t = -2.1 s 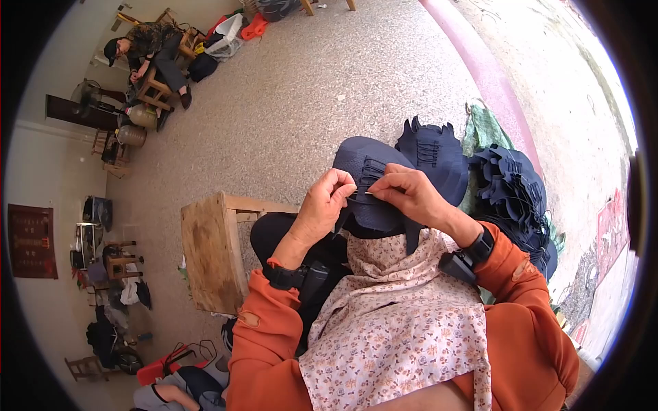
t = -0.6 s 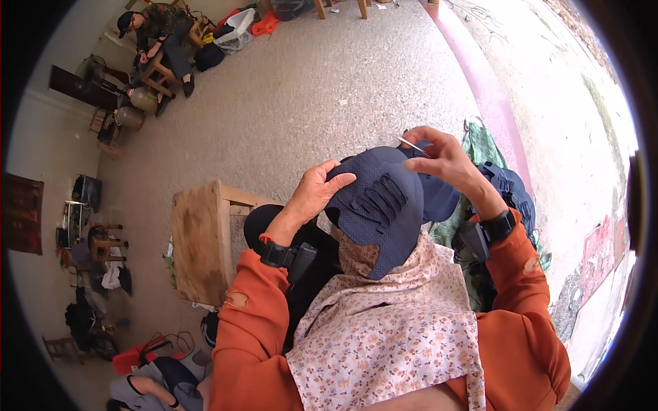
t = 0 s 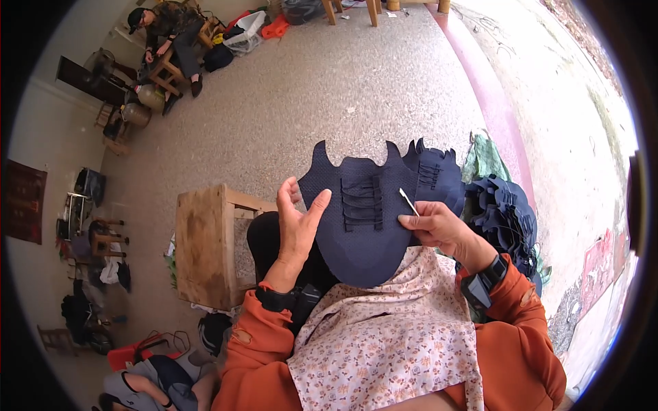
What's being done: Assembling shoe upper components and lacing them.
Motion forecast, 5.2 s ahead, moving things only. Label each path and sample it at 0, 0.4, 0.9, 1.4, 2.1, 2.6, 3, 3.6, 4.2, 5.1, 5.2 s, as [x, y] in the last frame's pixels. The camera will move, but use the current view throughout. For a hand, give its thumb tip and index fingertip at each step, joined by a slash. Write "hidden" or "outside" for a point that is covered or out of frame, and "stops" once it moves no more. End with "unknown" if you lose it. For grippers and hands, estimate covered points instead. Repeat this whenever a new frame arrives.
laced navy shoe upper: [362, 214] [365, 215] [372, 225] [377, 230] [375, 236] [374, 240] [377, 239] [384, 232] [384, 232] [372, 237] [373, 238]
metal lacing needle: [408, 201] [416, 170] [413, 171] [408, 174] [380, 194] [364, 197] [379, 194] [388, 201] [383, 200] [372, 202] [371, 202]
left hand: [324, 194]/[293, 181] [340, 186]/[333, 179] [335, 198]/[312, 175] [368, 206]/[368, 195] [364, 206]/[363, 198] [362, 204]/[361, 200] [366, 207]/[365, 201] [387, 231]/[390, 209] [386, 231]/[393, 209] [362, 207]/[361, 182] [368, 196]/[369, 172]
right hand: [403, 217]/[409, 221] [394, 181]/[396, 179] [393, 191]/[392, 183] [407, 187]/[412, 173] [385, 208]/[388, 200] [380, 208]/[381, 200] [387, 204]/[386, 199] [404, 200]/[400, 201] [398, 203]/[395, 201] [377, 206]/[392, 204] [377, 205]/[390, 202]

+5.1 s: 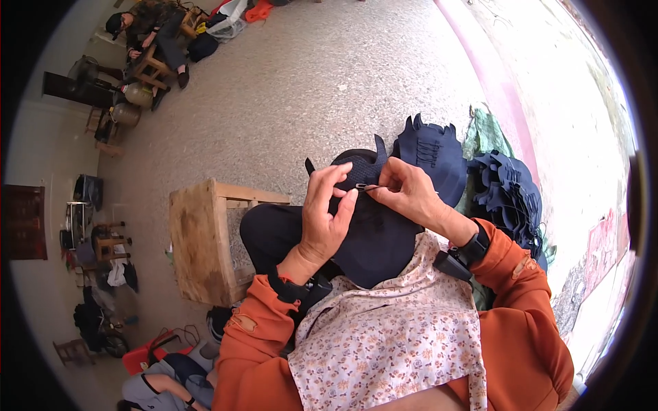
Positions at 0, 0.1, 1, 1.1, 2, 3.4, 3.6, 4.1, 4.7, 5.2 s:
laced navy shoe upper: [368, 226] [369, 226] [363, 222] [364, 221] [366, 220] [371, 225] [369, 221] [364, 209] [360, 209] [366, 206]
metal lacing needle: [366, 187] [365, 187] [360, 183] [361, 183] [365, 183] hidden [368, 184] [476, 188] [410, 168] [405, 151]
left hand: [354, 195]/[351, 167] [361, 182]/[361, 156] [352, 182]/[353, 178] [351, 183]/[352, 181] [353, 186]/[356, 181] [369, 183]/[366, 178] [352, 160]/[340, 138] [322, 160]/[319, 165] [305, 180]/[320, 180] [328, 181]/[308, 172]
right hand: [372, 191]/[388, 187] [372, 190]/[386, 186] [369, 190]/[385, 187] [369, 189]/[384, 189] [371, 189]/[385, 187] [381, 190]/[380, 188] [381, 189]/[382, 190] [482, 189]/[482, 192] [414, 167]/[411, 183] [394, 170]/[392, 170]

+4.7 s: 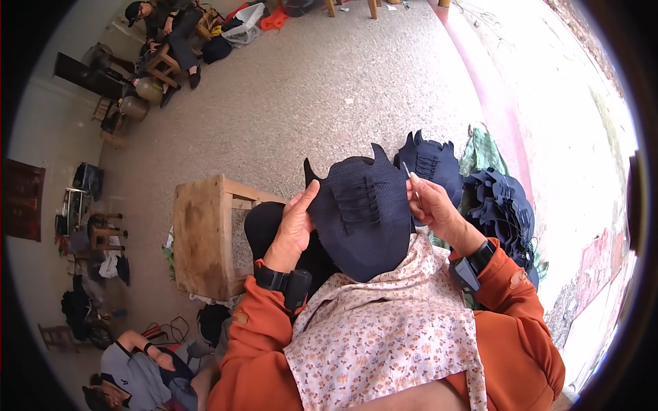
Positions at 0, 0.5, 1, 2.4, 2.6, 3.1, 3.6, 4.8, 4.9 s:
laced navy shoe upper: [361, 212] [368, 210] [369, 210] [372, 213] [374, 216] [372, 218] [371, 217] [369, 216] [372, 222]
metal lacing needle: [409, 177] [405, 161] hidden hidden hidden hidden [423, 165] [415, 171] [427, 174]
left hand: [313, 181]/[326, 183] [333, 185]/[315, 175] [347, 203]/[342, 192] [351, 200]/[343, 197] [349, 213]/[342, 210] [354, 217]/[347, 212] [326, 188]/[320, 177] [353, 180]/[331, 142] [384, 213]/[370, 168]
right hand: [413, 176]/[410, 190] [395, 178]/[393, 179] [397, 180]/[390, 179] [398, 180]/[390, 179] [396, 182]/[390, 180] [399, 185]/[392, 183] [416, 174]/[417, 173] [414, 184]/[413, 191] [390, 183]/[383, 185]

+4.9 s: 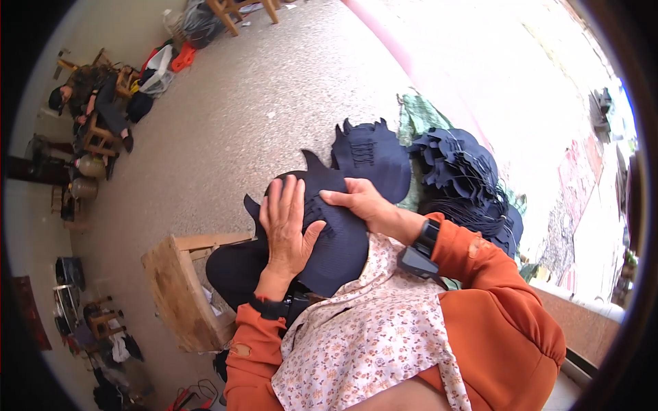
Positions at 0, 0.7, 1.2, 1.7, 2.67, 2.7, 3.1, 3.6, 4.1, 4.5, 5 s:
laced navy shoe upper: [327, 228] [379, 161] [379, 161] [379, 161] [379, 161] [379, 161] [379, 161] [379, 161] [375, 157] [376, 160] [371, 155]
metal lacing needle: [361, 165] [421, 156] [434, 216] [431, 222] [399, 189] [375, 196] [237, 266] [173, 293] [166, 289] hidden hidden
left hand: [324, 222]/[298, 183] [246, 270]/[226, 255] [248, 284]/[226, 269] [239, 290]/[220, 275] [272, 277]/[245, 249] [285, 274]/[256, 240] [224, 287]/[220, 271] [176, 296]/[169, 293] [172, 304]/[163, 301] [188, 207]/[190, 202] [314, 169]/[309, 172]
right hand: [324, 189]/[320, 193] [420, 157]/[418, 165] [434, 224]/[433, 226] [433, 233]/[433, 232] [415, 208]/[404, 206] [397, 207]/[383, 205] [276, 261]/[265, 250] [423, 221]/[419, 220] [398, 165]/[410, 165] [404, 159]/[404, 173] [406, 169]/[401, 170]

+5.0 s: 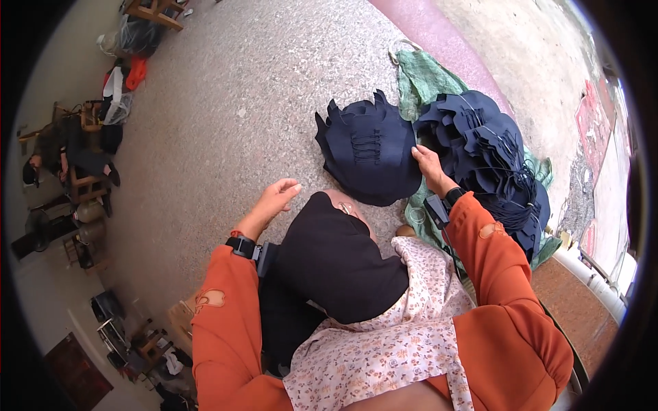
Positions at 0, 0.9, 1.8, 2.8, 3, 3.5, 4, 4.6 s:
laced navy shoe upper: [367, 147] [364, 162] [348, 179] [349, 170] [357, 135] [426, 347] [328, 342] [379, 324]
stack of navy shoe uppers: [367, 150] [355, 145] [343, 155] [338, 141] [329, 104] [294, 362] [306, 361] [320, 354]
left hand: [300, 186]/[297, 183] [350, 183]/[331, 172] [312, 171]/[302, 173] [322, 166]/[320, 162] [281, 135]/[296, 126] [169, 368]/[196, 329] [279, 369]/[267, 338] [272, 357]/[260, 326]
right hand: [412, 149]/[406, 149] [401, 134]/[399, 133] [359, 165]/[371, 148] [363, 151]/[363, 140] [382, 105]/[375, 93] [365, 314]/[288, 271] [285, 347]/[271, 319] [374, 261]/[356, 254]

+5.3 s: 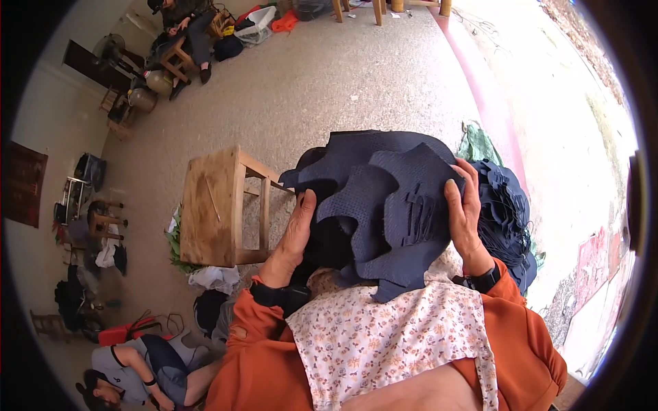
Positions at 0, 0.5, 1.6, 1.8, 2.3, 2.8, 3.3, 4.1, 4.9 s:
laced navy shoe upper: [416, 214] [395, 228] [351, 226] [355, 214] [347, 223] [337, 211] [353, 197] [354, 213] [356, 207]
stack of navy shoe uppers: [375, 211] [361, 214] [364, 217] [369, 206] [365, 206] [347, 197] [359, 198] stops
left hand: [308, 191]/[326, 188] [313, 233]/[307, 194] [368, 118]/[358, 115] [365, 112]/[368, 135] [318, 132]/[325, 154] [308, 201]/[302, 154] [315, 196]/[315, 188] [314, 187]/[300, 161] [277, 133]/[297, 131]
right hand: [448, 183]/[450, 167] [421, 208]/[407, 166] [373, 161]/[381, 130] [475, 130]/[449, 123] [443, 219]/[406, 189] [397, 202]/[392, 150] [387, 142]/[379, 138] [403, 238]/[413, 160] [379, 142]/[374, 121]

